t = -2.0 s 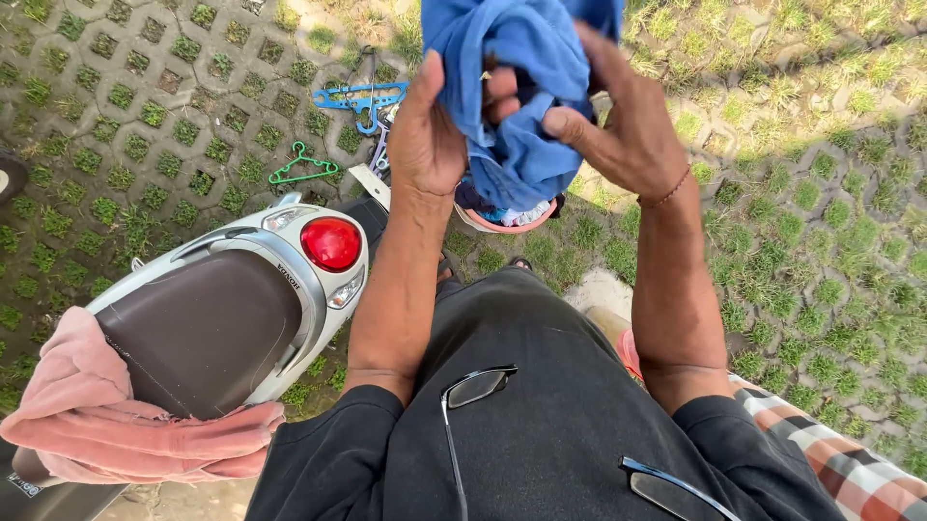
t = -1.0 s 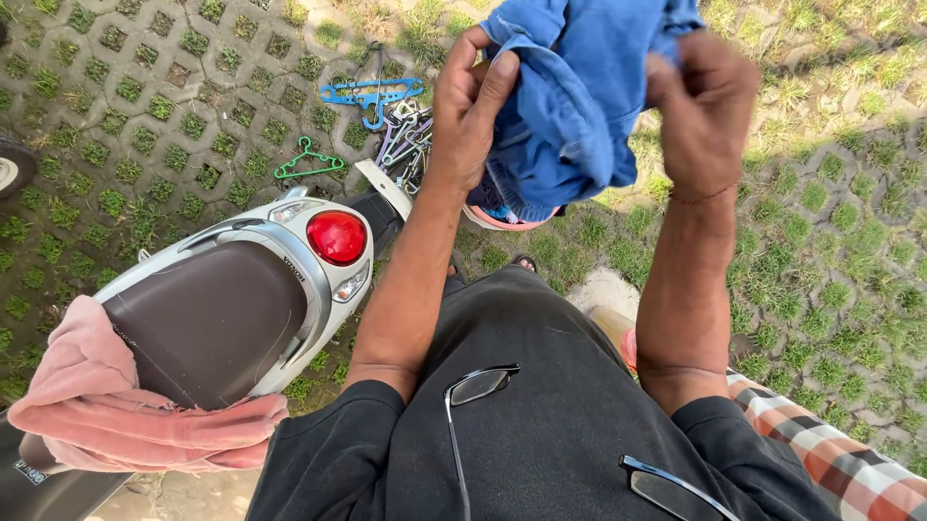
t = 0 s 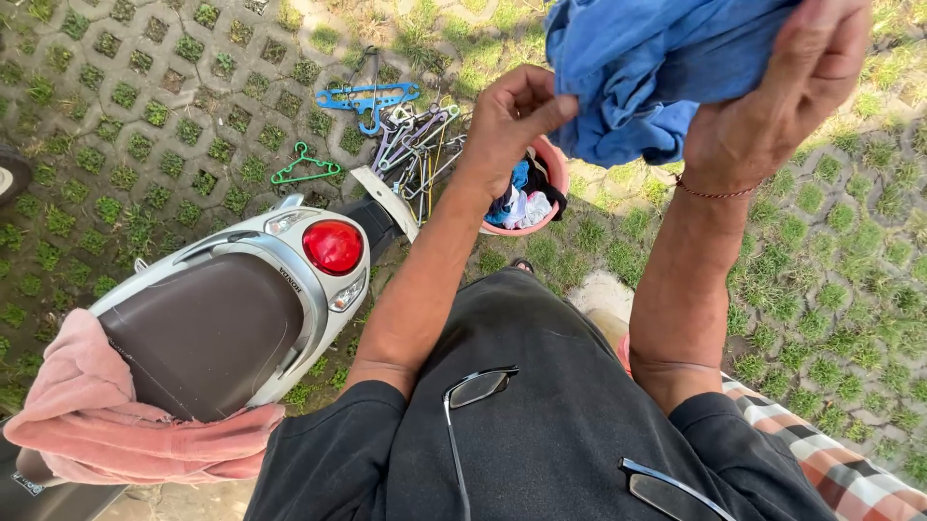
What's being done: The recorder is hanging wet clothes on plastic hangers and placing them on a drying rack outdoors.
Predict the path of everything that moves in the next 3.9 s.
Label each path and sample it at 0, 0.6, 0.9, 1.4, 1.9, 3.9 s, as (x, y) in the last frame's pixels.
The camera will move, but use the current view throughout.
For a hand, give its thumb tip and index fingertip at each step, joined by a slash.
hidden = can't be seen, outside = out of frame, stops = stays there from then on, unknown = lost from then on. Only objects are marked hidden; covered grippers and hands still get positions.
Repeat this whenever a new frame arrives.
blue shorts: (652, 65) (574, 74) (538, 96) (530, 94) (511, 117) (531, 107)
left hand: (570, 104)/(563, 93) (525, 84)/outside (528, 82)/outside (454, 51)/outside (473, 54)/(461, 5) (485, 28)/(487, 23)
right hand: (819, 23)/outside (838, 8)/outside (609, 79)/(599, 63) (770, 16)/(762, 28) (572, 83)/(545, 78) unknown

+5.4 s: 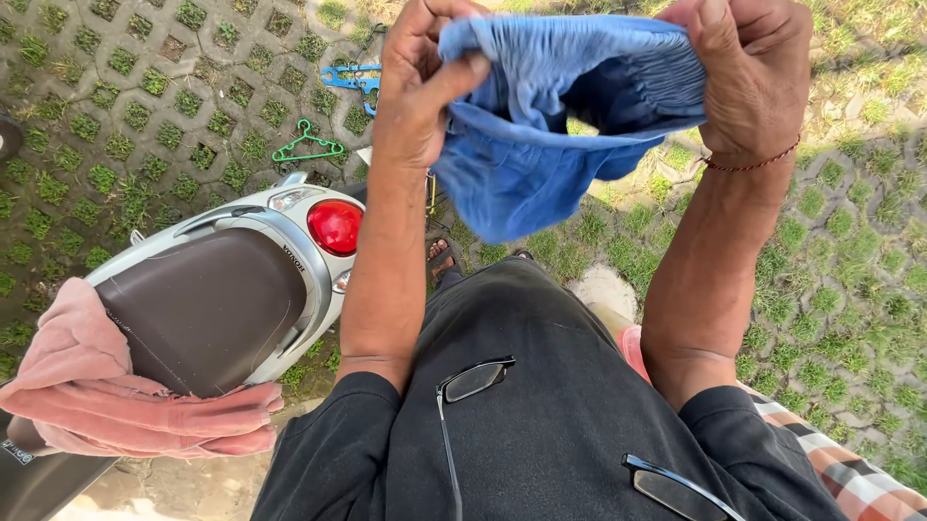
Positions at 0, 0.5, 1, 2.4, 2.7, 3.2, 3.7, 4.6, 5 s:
blue shorts: (558, 116) (614, 81) (548, 106) (594, 100) (625, 81) (556, 80) (569, 45) (581, 35) (596, 38)
left hand: (480, 66)/(477, 32) (544, 64)/(546, 75) (515, 60)/(504, 57) (513, 77)/(497, 18) (518, 73)/(542, 68) (474, 43)/(515, 19) (477, 35)/(480, 12) (586, 198)/(608, 163) (622, 215)/(638, 168)
right hand: (713, 17)/(680, 29) outside/(717, 4) (608, 39)/(603, 51) (706, 18)/(669, 19) (774, 32)/outside (619, 78)/(607, 45) (662, 38)/(676, 36) (536, 21)/(532, 17) (575, 77)/(575, 55)

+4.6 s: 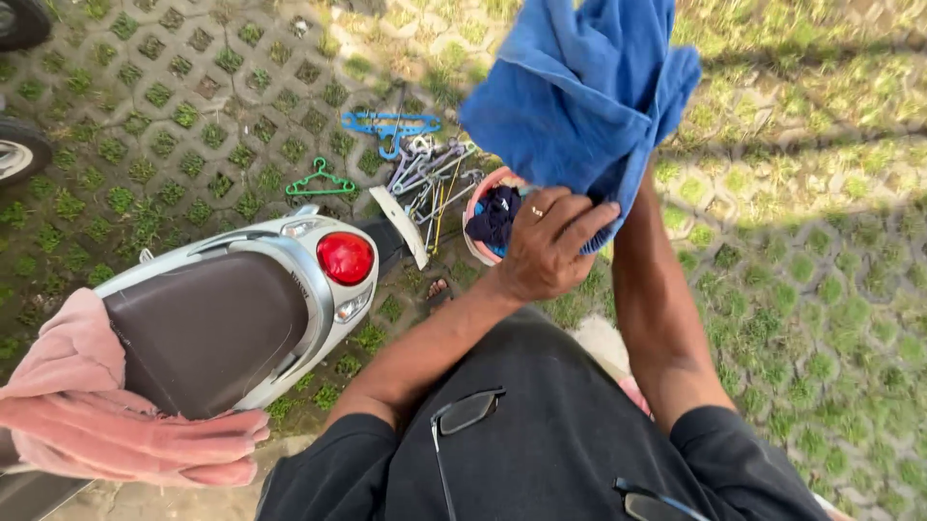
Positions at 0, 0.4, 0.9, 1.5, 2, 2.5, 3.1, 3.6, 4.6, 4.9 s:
blue shorts: (587, 98) (600, 101) (648, 145) (679, 144) (699, 112) (692, 63) (564, 141) (556, 103) (577, 123) (635, 108)
left hand: (588, 237)/(610, 205) (621, 255)/(636, 212) (597, 114)/(573, 70) (629, 143)/(633, 70) (566, 115)/(545, 74) (576, 167)/(581, 147) outside outside (603, 195)/(604, 152) (548, 164)/(534, 135)
right hand: (547, 86)/(543, 82) (580, 133)/(580, 116) (611, 94)/(621, 49) (656, 133)/(680, 58) (742, 60)/outside (759, 19)/outside (557, 178)/(540, 141) (650, 176)/(651, 191) (620, 115)/(613, 100) (644, 98)/(640, 82)

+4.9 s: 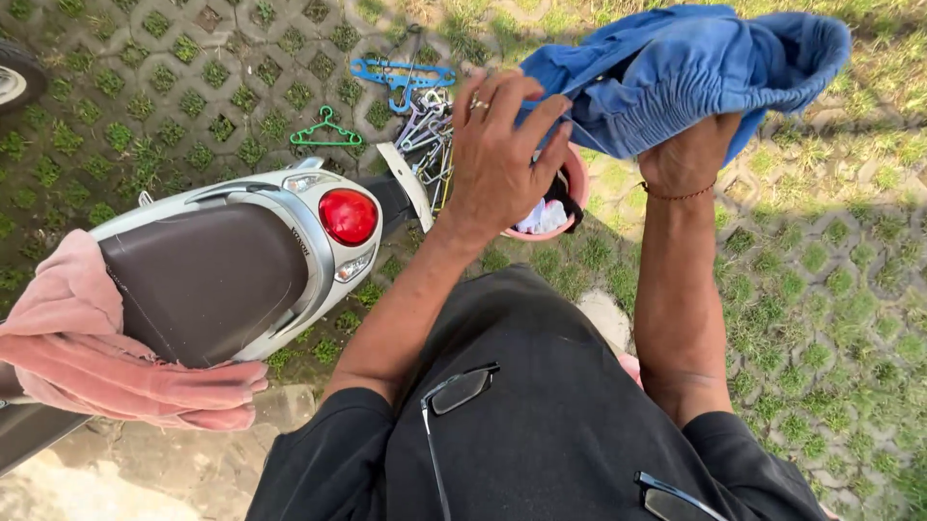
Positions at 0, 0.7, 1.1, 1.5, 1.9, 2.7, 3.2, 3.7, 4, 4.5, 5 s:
blue shorts: (681, 80) (596, 109) (605, 106) (606, 135) (621, 139) (600, 90) (641, 91) (676, 95) (647, 127) (491, 55) (529, 105)
left hand: (577, 136)/(566, 101) (606, 180)/(625, 162) (609, 125)/(602, 78) (567, 71)/(578, 60) (574, 22)/(578, 41) (666, 237)/(696, 198) (659, 240)/(683, 209) (646, 160)/(656, 88) (612, 118)/(604, 93) (570, 48)/(555, 31) (615, 170)/(616, 132)
right hand: (693, 69)/(690, 50) (613, 126)/(626, 98) (620, 128)/(642, 100) (615, 135)/(636, 105) (611, 188)/(627, 158) (620, 249)/(632, 216) (619, 261)/(628, 229) (597, 152)/(605, 108) (585, 147)/(589, 100) (600, 164)/(616, 116) (616, 120)/(605, 102)

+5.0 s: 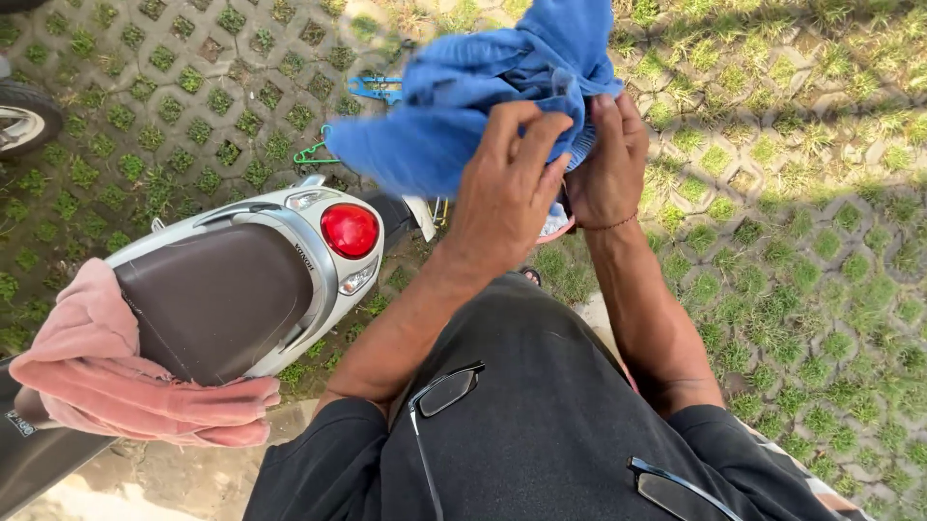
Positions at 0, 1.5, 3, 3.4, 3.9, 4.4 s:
blue shorts: (485, 98) (556, 124) (603, 99) (573, 124) (496, 122) (474, 121)
left hand: (571, 156)/(566, 117) (467, 46)/(453, 88) (444, 109)/(463, 76) (462, 108)/(518, 94) (463, 100)/(479, 87) (443, 111)/(445, 76)
right hand: (578, 106)/(565, 89) (706, 42)/(670, 83) (790, 28)/(780, 35) (688, 29)/outside (820, 9)/(796, 1) (756, 3)/(739, 19)

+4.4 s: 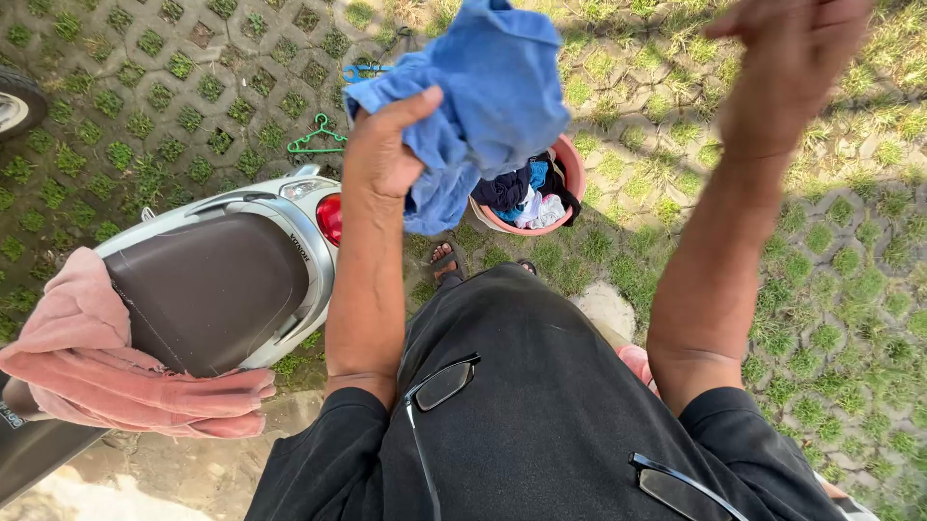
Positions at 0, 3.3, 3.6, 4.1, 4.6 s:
blue shorts: (471, 109) (652, 32) (522, 177) (557, 48) (506, 186)
left hand: (439, 98)/(441, 62) outside (443, 71)/(457, 65) (439, 73)/(454, 28) (436, 104)/(454, 82)
right hand: outside/(741, 6) (738, 16)/outside (605, 92)/(602, 103) (646, 103)/(630, 103) (595, 132)/(594, 135)

